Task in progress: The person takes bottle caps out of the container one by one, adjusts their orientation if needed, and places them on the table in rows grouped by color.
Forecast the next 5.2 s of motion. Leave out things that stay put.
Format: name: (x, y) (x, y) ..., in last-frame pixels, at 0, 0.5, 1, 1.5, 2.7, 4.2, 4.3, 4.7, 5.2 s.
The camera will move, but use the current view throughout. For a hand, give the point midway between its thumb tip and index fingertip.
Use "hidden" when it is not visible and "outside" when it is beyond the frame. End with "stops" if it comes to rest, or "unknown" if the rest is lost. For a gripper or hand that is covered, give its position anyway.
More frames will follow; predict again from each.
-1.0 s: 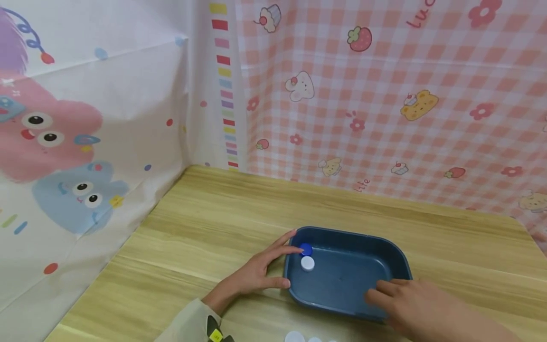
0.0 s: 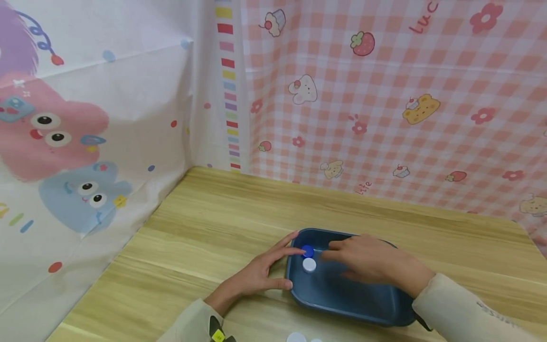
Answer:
white bottle cap: (309, 265) (309, 266) (316, 267) (319, 271) (362, 285) hidden hidden hidden hidden
right hand: (326, 266) (317, 265) (314, 265) (314, 270) (355, 287) unknown

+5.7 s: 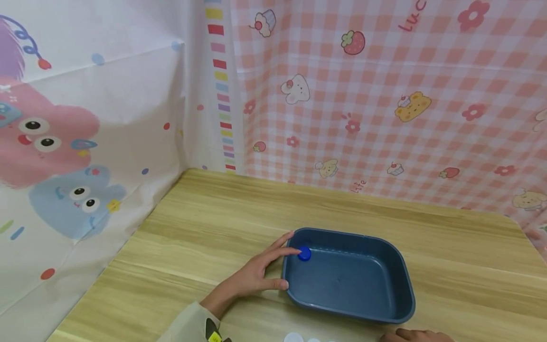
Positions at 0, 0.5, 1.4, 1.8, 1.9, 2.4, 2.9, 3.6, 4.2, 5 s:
blue bottle cap: (304, 254) (304, 254) (304, 254) (304, 254) (304, 254) (304, 254) (305, 254) (314, 262) (317, 266) (327, 267)
right hand: outside outside (359, 290) (337, 272) (333, 269) (314, 256) (308, 255) (309, 260) (313, 267) (324, 266)

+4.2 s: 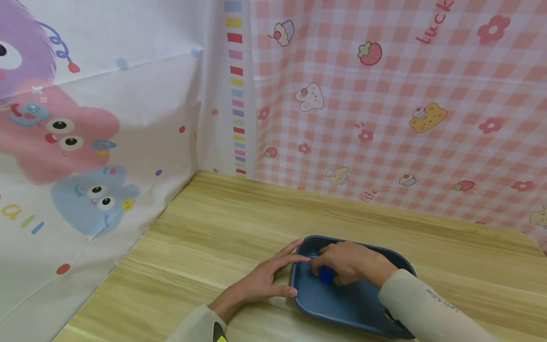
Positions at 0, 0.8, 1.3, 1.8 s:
blue bottle cap: (327, 275) (337, 275) (360, 285) hidden
right hand: (322, 275) (334, 274) (353, 286) unknown

